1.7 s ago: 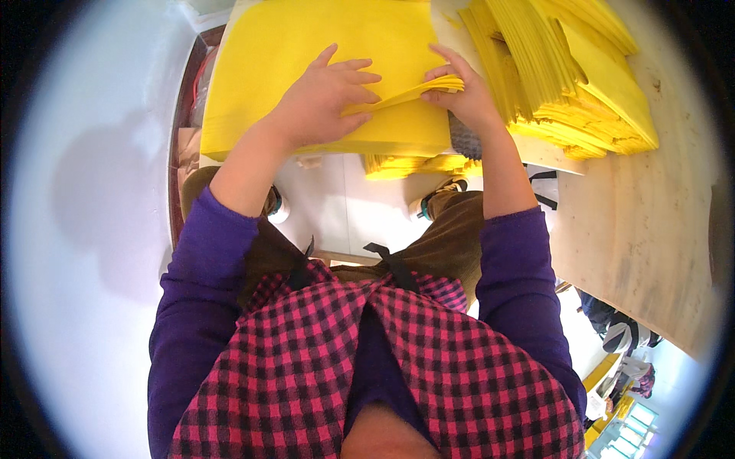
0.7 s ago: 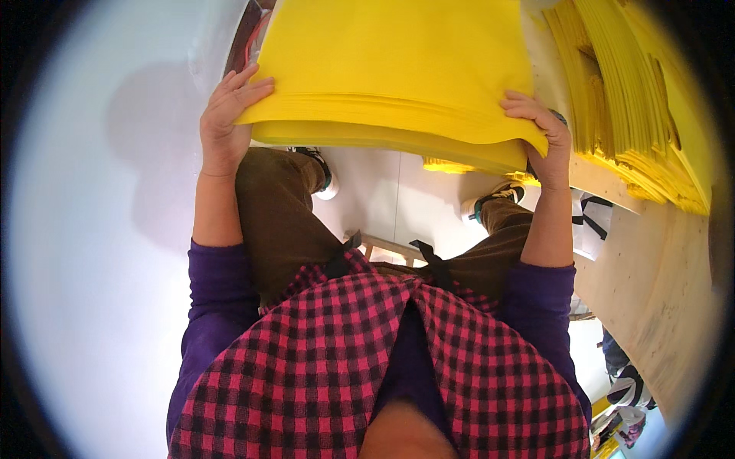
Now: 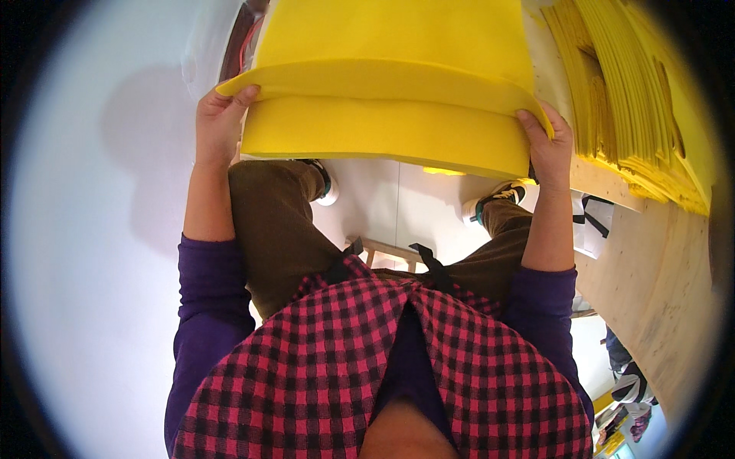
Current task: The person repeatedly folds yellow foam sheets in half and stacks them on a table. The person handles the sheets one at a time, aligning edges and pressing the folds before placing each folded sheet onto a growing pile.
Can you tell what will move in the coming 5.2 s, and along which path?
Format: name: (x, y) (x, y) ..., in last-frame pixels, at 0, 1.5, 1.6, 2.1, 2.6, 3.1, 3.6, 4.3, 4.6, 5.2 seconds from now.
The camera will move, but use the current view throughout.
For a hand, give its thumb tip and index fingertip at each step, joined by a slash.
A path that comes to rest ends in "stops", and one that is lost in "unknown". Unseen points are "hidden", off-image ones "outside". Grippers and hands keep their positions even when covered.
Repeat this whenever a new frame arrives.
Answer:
left hand: (252, 87)/(257, 78) (241, 76)/(267, 67) (240, 78)/(266, 68) (240, 86)/(260, 73) (252, 83)/(261, 78) (263, 89)/(269, 75) (268, 93)/(270, 76) (269, 98)/(270, 79) (249, 81)/(264, 75) (234, 77)/(262, 71)
right hand: (518, 111)/(520, 101) (556, 120)/(518, 99) (561, 123)/(517, 98) (549, 134)/(514, 100) (523, 107)/(514, 98) (520, 112)/(515, 97) (520, 114)/(511, 99) (531, 108)/(513, 101) (536, 105)/(514, 103) (547, 109)/(515, 103)

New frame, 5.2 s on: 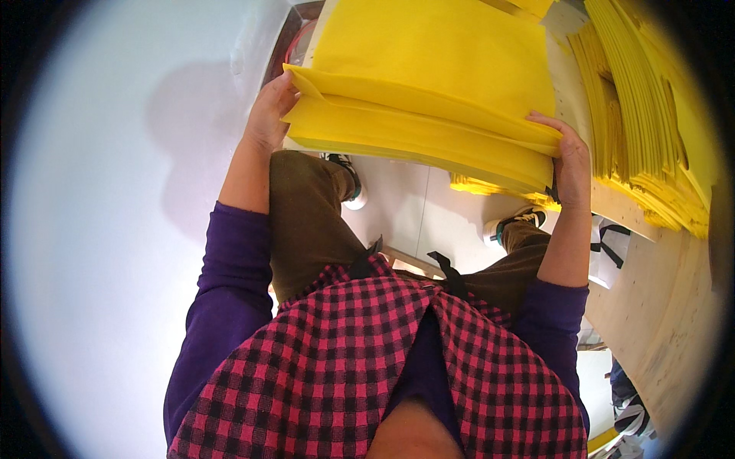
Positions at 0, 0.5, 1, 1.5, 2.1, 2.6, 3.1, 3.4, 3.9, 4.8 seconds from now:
bundle of yellow sheets: (430, 69) (430, 68) (436, 71) (429, 68) (428, 67) (432, 73) (432, 74) (439, 63) (438, 57) (440, 46)
left hand: (286, 73)/(312, 72) (280, 70)/(313, 71) (263, 67)/(311, 70) (259, 71)/(318, 76) (310, 93)/(314, 74) (311, 103)/(319, 84) (305, 95)/(318, 81) (297, 81)/(304, 69) (310, 65)/(316, 60) (308, 31)/(311, 41)
right hand: (563, 127)/(536, 122) (548, 129)/(535, 122) (537, 140)/(533, 120) (545, 114)/(546, 104) (549, 105)/(550, 92) (537, 148)/(535, 125) (539, 145)/(534, 130) (548, 131)/(550, 121) (546, 108)/(546, 102) (556, 100)/(569, 88)

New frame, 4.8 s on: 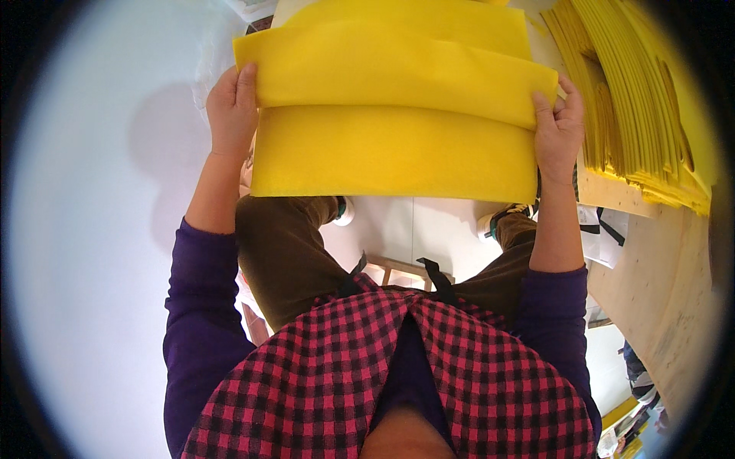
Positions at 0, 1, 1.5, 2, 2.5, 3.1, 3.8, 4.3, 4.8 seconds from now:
left hand: (251, 64)/(259, 73) (271, 89)/(273, 104) (276, 86)/(273, 102) (281, 83)/(278, 96) (283, 84)/(282, 94) (458, 93)/(453, 56) unknown
right hand: (537, 92)/(550, 76) (561, 98)/(568, 84) (341, 146)/(359, 80) (327, 122)/(359, 66) (458, 110)/(502, 81) unknown

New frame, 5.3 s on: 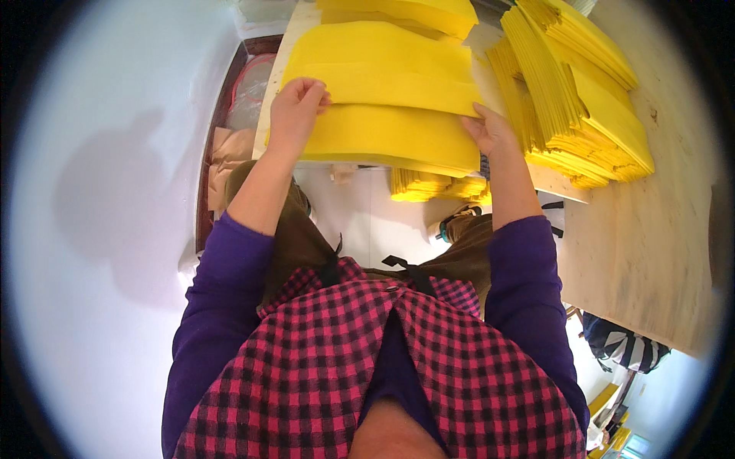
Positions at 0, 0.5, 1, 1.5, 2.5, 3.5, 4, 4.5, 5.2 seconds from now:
bundle of yellow sheets: (382, 67) (384, 69) (388, 75) (386, 76) (386, 79) (390, 72) (389, 93) (383, 99) (400, 96)
left hand: (321, 88)/(317, 80) (277, 81)/(292, 83) (300, 45)/(310, 51) (295, 49)/(305, 56) (310, 39)/(311, 39) (306, 35)/(308, 28) (297, 70)/(301, 63) (310, 27)/(319, 24) (367, 82)/(368, 63)
right hand: (475, 101)/(470, 102) (480, 113)/(471, 113) (482, 85)/(472, 92) (486, 84)/(479, 87) (471, 77)/(470, 78) (477, 71)/(475, 68) (480, 97)/(479, 95) (478, 99)/(478, 98) (506, 96)/(497, 86)

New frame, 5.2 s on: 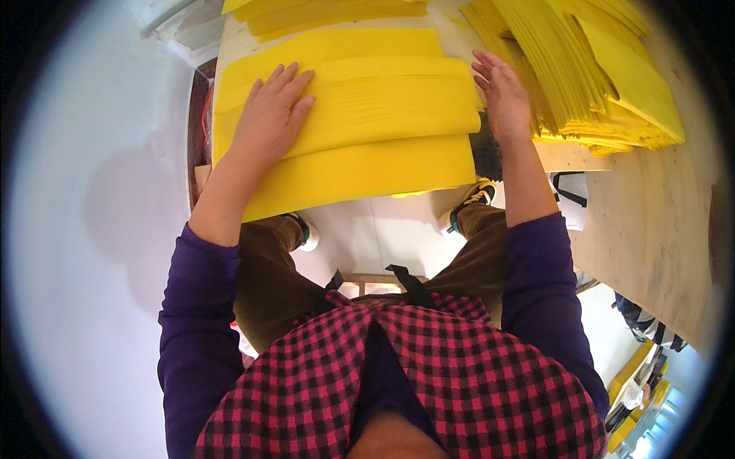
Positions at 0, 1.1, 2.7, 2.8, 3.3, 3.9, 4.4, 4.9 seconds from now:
bundle of yellow sheets: (356, 101) (335, 107) (328, 108) (327, 107) (331, 107) (334, 103) stops
left hand: (309, 99)/(306, 72) (315, 100)/(313, 75) (315, 101)/(310, 82) (314, 91)/(310, 74) (300, 97)/(270, 76) (289, 100)/(254, 81) unknown
right hand: (496, 65)/(481, 52) (476, 59)/(458, 48) (325, 94)/(351, 58) (326, 95)/(351, 58) (350, 97)/(380, 59) (297, 91)/(331, 49) (383, 86)/(422, 58) (386, 87)/(425, 60)

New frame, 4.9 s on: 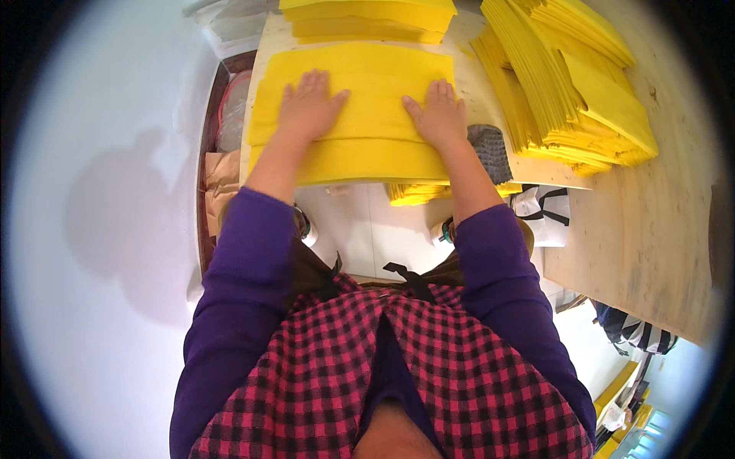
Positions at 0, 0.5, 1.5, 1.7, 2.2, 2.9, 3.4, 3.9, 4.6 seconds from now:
bundle of yellow sheets: (362, 106) (357, 111) (420, 117) (495, 92) (604, 38) (606, 94) stops
left hand: (342, 92)/(324, 72) (272, 84)/(269, 79) (183, 94)/(191, 86) (243, 20)/(247, 17) outside (576, 89)/(590, 91) (567, 100)/(589, 99) (559, 105)/(589, 104) (561, 101)/(590, 99)
right hand: (405, 99)/(438, 81) (433, 84)/(439, 76) (554, 125)/(553, 109) (612, 124)/(611, 105) (672, 89)/(665, 81) (644, 140)/(646, 132) (645, 146)/(643, 131) (643, 150)/(645, 133) (642, 151)/(644, 133)

